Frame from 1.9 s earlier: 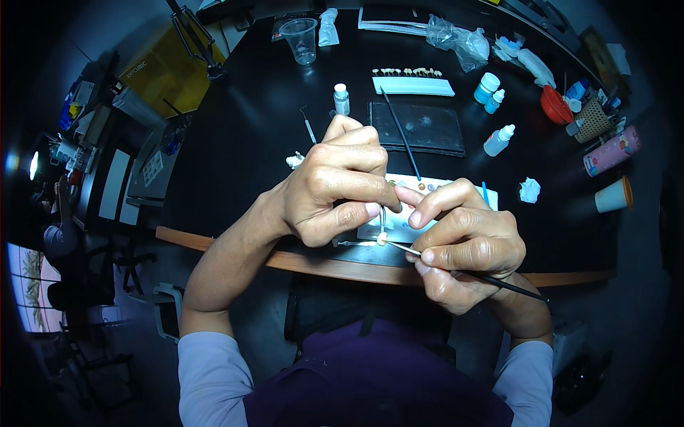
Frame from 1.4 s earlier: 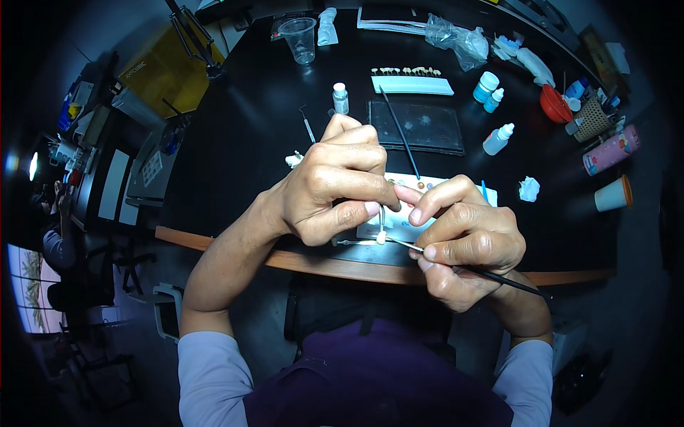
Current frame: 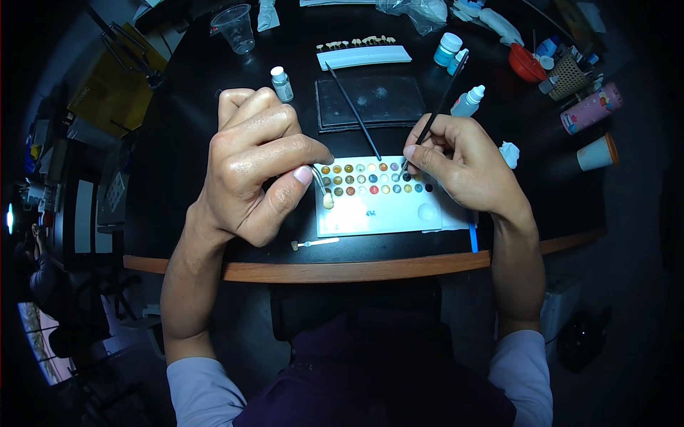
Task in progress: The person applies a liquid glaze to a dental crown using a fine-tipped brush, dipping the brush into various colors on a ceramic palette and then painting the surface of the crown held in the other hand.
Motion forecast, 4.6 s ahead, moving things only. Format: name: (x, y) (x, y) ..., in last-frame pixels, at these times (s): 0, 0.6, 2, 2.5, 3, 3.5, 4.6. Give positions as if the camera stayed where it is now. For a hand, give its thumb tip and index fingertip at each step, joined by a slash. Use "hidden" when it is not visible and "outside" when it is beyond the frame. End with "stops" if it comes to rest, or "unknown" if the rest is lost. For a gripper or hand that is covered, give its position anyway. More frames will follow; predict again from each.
fine-tipped black brush: (432, 117) (430, 120) (470, 226) (461, 228) (482, 158) (473, 163) (456, 191)
metal tweezers: (317, 177) (320, 179) (351, 169) (352, 176) (336, 156) (340, 158) (341, 159)
dental crown: (328, 200) (329, 201) (364, 187) (365, 194) (349, 173) (354, 174) (354, 176)
left hand: (304, 183)/(314, 156) (308, 182)/(316, 155) (340, 173)/(358, 153) (337, 186)/(360, 156) (322, 162)/(334, 138) (323, 165)/(339, 140) (325, 164)/(340, 140)
right hand: (406, 153)/(407, 154) (404, 156)/(405, 158) (409, 206)/(427, 204) (414, 212)/(426, 214) (431, 174)/(435, 168) (426, 181)/(425, 175) (409, 209)/(404, 199)

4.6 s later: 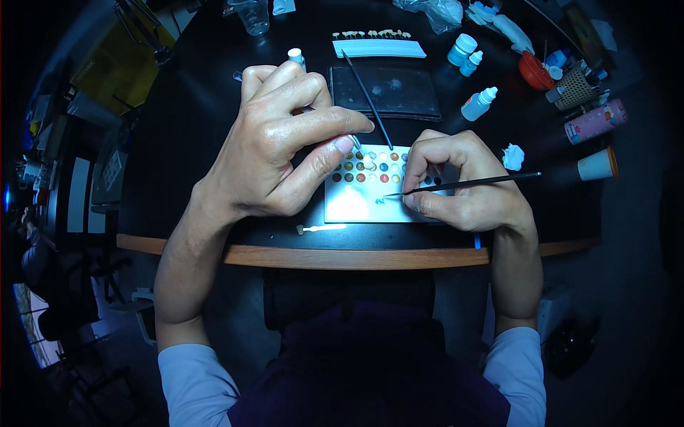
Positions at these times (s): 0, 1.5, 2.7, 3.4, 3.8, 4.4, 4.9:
fine-tipped black brush: (464, 185) (488, 146) (491, 164) (490, 163) (490, 155) (491, 146) (454, 164)
metal tweezers: (356, 143) (339, 143) (341, 144) (343, 145) (344, 144) (345, 143) (348, 148)
dental crown: (368, 161) (350, 162) (351, 162) (353, 162) (354, 162) (356, 161) (359, 167)
right hand: (417, 200)/(412, 190) (458, 180)/(462, 174) (458, 203)/(453, 189) (455, 204)/(454, 190) (453, 193)/(453, 181) (446, 183)/(452, 170) (414, 195)/(408, 184)

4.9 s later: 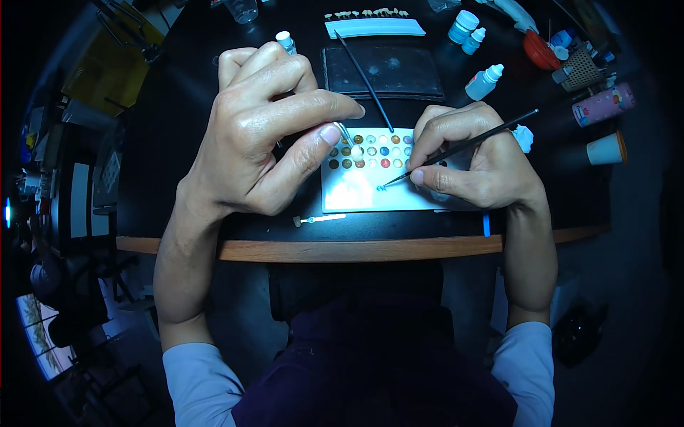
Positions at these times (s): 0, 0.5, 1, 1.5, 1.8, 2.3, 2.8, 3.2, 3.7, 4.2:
fine-tipped black brush: (462, 147) (459, 150) (460, 151) (457, 153) (463, 149) (498, 178) (486, 218) (484, 219) (485, 224) (482, 225)
metal tweezers: (344, 132) (343, 133) (345, 132) (345, 134) (344, 130) (358, 143) (364, 152) (364, 155) (363, 155) (364, 148)
dental crown: (357, 153) (356, 154) (358, 153) (358, 153) (357, 150) (369, 162) (374, 173) (374, 174) (372, 174) (373, 168)
left hand: (332, 138)/(342, 106) (332, 138)/(342, 109) (334, 138)/(346, 110) (336, 137)/(346, 110) (332, 137)/(344, 109) (342, 152)/(364, 119) (349, 160)/(373, 133) (347, 162)/(372, 134) (346, 161)/(371, 134) (355, 160)/(374, 126)
right hand: (419, 181)/(412, 169) (426, 179)/(411, 168) (422, 180)/(409, 171) (421, 181)/(408, 172) (424, 180)/(410, 169) (441, 187)/(447, 174) (424, 192)/(440, 194) (421, 193)/(435, 195) (423, 198)/(436, 201) (419, 198)/(438, 202)

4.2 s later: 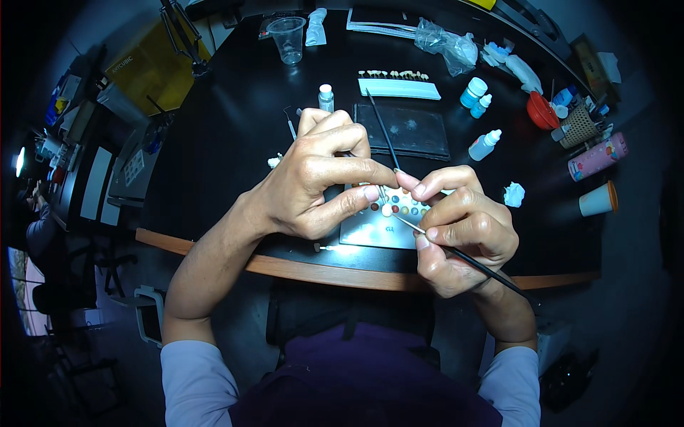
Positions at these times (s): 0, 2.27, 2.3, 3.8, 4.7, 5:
fine-tipped black brush: (466, 257) (465, 260) (465, 260) (464, 270) stops
left hand: (374, 202)/(391, 177) (370, 201)/(384, 185) (370, 201)/(383, 185) (363, 212)/(384, 188) stops
right hand: (420, 235)/(433, 237) (417, 234)/(429, 237) (417, 233)/(428, 236) (413, 241)/(426, 247) (418, 247)/(430, 253) (414, 238)/(426, 246)

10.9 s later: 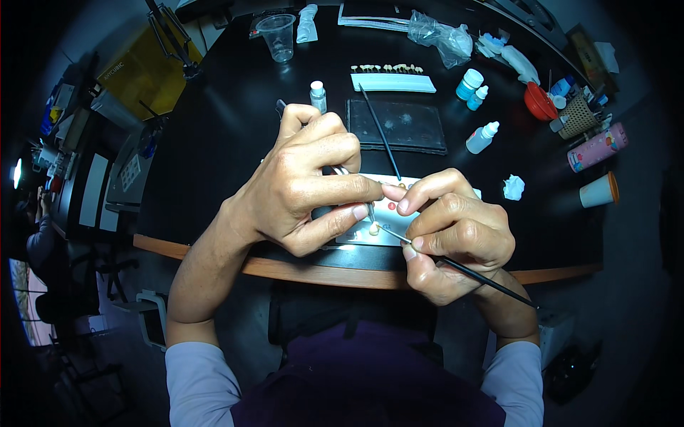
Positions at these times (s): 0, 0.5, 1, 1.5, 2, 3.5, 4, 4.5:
left hand: (359, 217)/(376, 190) (360, 214)/(376, 190) (363, 213)/(379, 202) (363, 216)/(381, 203) (361, 219)/(380, 205) (358, 223)/(380, 203) (357, 224)/(376, 204) (357, 226)/(385, 204)
right hand: (411, 244)/(425, 251) (412, 243)/(426, 248) (410, 252)/(421, 250) (406, 259)/(412, 257) (405, 259)/(414, 259) (410, 255)/(415, 260) (410, 251)/(413, 258) (418, 252)/(426, 257)

